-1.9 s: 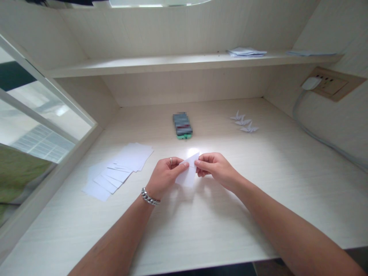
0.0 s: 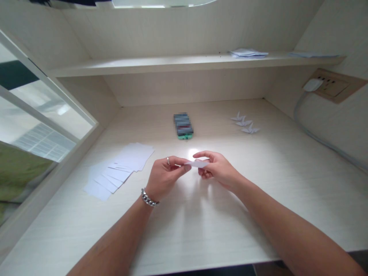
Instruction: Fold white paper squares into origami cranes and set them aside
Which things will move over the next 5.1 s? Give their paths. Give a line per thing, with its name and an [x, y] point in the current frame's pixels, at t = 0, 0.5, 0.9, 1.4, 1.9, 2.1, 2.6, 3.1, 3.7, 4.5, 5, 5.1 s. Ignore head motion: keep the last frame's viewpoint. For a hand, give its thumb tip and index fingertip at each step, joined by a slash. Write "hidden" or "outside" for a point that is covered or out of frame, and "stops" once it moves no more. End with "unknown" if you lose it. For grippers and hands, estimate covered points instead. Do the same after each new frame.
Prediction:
folded white paper square: [197, 164] [192, 167] [189, 172] [188, 177] [187, 176] [187, 176] [186, 176] [185, 176] [185, 176] [184, 174] [184, 166] [184, 165]
left hand: [191, 167]/[190, 166] [189, 168]/[190, 167] [186, 169]/[187, 165] [188, 171]/[190, 168] [186, 163]/[187, 159] [190, 168]/[188, 162] [185, 159]/[187, 156] [189, 164]/[187, 159] [191, 165]/[187, 160] [189, 162]/[186, 157] stops
right hand: [194, 162]/[193, 159] [194, 163]/[195, 166] [196, 167]/[190, 163] [192, 168]/[190, 169] [191, 170]/[192, 167] [191, 169]/[191, 168] [190, 169]/[192, 168] [190, 171]/[191, 168] [189, 170]/[190, 169] [189, 169]/[190, 168] [191, 167]/[192, 163] [191, 167]/[192, 162]

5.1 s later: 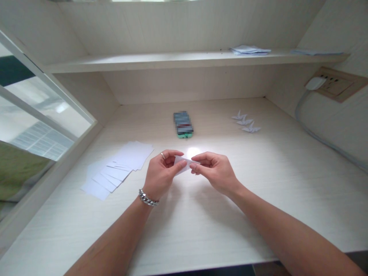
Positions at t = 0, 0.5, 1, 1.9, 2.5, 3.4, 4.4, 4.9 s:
folded white paper square: [183, 164] [183, 164] [183, 164] [181, 163] [182, 165] [184, 169] stops
right hand: [191, 166]/[191, 162] [191, 166]/[190, 164] [191, 165]/[190, 164] [191, 169]/[191, 162] [191, 166]/[191, 163] [190, 168]/[190, 167] [190, 168]/[193, 175] [191, 167]/[193, 173]

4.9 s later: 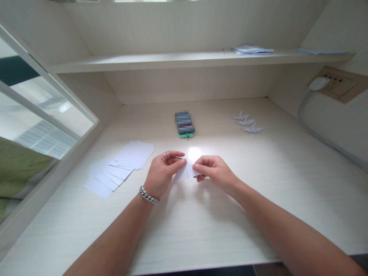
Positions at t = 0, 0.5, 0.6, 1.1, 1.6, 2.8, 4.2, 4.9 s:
left hand: [189, 161]/[184, 156] [190, 163]/[187, 158] [188, 162]/[186, 157] [188, 162]/[185, 157] [190, 162]/[187, 160] [184, 158]/[175, 153] [186, 157]/[181, 154] [191, 163]/[179, 156]
right hand: [193, 167]/[195, 173] [192, 169]/[194, 174] [192, 169]/[194, 174] [188, 172]/[190, 177] [187, 173]/[193, 180] [196, 160]/[197, 168] [192, 166]/[195, 172] [196, 172]/[197, 175]

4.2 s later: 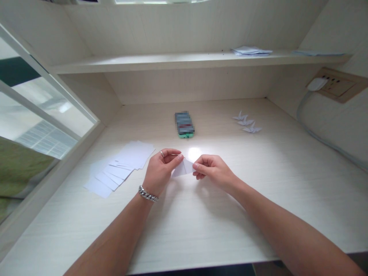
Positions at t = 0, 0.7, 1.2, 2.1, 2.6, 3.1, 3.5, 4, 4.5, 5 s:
folded white paper square: [184, 167] [189, 172] [179, 163] [174, 160] [192, 174] [200, 169] [203, 165] [205, 164] [185, 164] [184, 166]
left hand: [185, 157]/[181, 154] [191, 162]/[179, 156] [179, 155]/[168, 149] [175, 151]/[165, 146] [194, 165]/[192, 166] [192, 169]/[193, 171] [191, 166]/[192, 169] [191, 171]/[192, 172] [186, 157]/[184, 160] [184, 157]/[181, 160]
right hand: [192, 165]/[195, 171] [195, 171]/[197, 174] [197, 166]/[199, 169] [198, 164]/[199, 167] [195, 160]/[197, 163] [201, 154]/[203, 159] [206, 150]/[208, 155] [207, 150]/[209, 155] [199, 165]/[199, 168] [199, 166]/[200, 170]

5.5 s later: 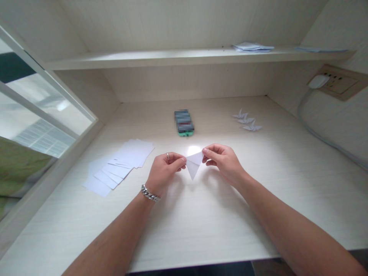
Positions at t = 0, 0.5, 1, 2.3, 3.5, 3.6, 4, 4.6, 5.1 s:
folded white paper square: [194, 163] [197, 164] [193, 157] [190, 155] [188, 157] [187, 157] [186, 156] [186, 155] [191, 159]
left hand: [189, 160]/[187, 163] [194, 162]/[192, 167] [196, 165]/[193, 169] [197, 163]/[194, 167] [188, 153]/[184, 151] [187, 152]/[183, 148] [187, 153]/[183, 146] [187, 156]/[181, 142] [191, 163]/[188, 144]
right hand: [202, 150]/[202, 155] [204, 147]/[204, 156] [196, 157]/[196, 162] [194, 160]/[193, 165] [192, 164]/[188, 160] [190, 165]/[187, 159] [191, 162]/[187, 159] [191, 159]/[190, 158] [197, 164]/[192, 157]

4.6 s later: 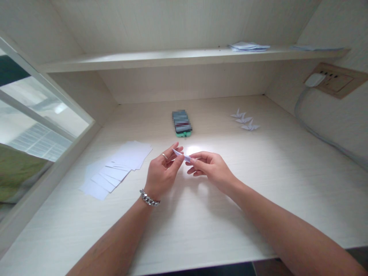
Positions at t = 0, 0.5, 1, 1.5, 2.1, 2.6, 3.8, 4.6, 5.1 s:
folded white paper square: [184, 156] [189, 160] [189, 160] [196, 161] [199, 171] [198, 173] [197, 171] [190, 156] [192, 160]
left hand: [184, 157]/[178, 143] [189, 164]/[185, 145] [187, 165]/[186, 148] [190, 169]/[191, 149] [191, 163]/[191, 159] [190, 164]/[192, 160] [195, 169]/[194, 161] [190, 162]/[184, 156] [191, 162]/[188, 153]
right hand: [189, 160]/[188, 159] [194, 165]/[189, 158] [196, 163]/[190, 157] [199, 161]/[191, 156] [196, 165]/[191, 161] [198, 165]/[192, 161] [204, 163]/[194, 163] [194, 159]/[196, 150] [194, 158]/[194, 153]

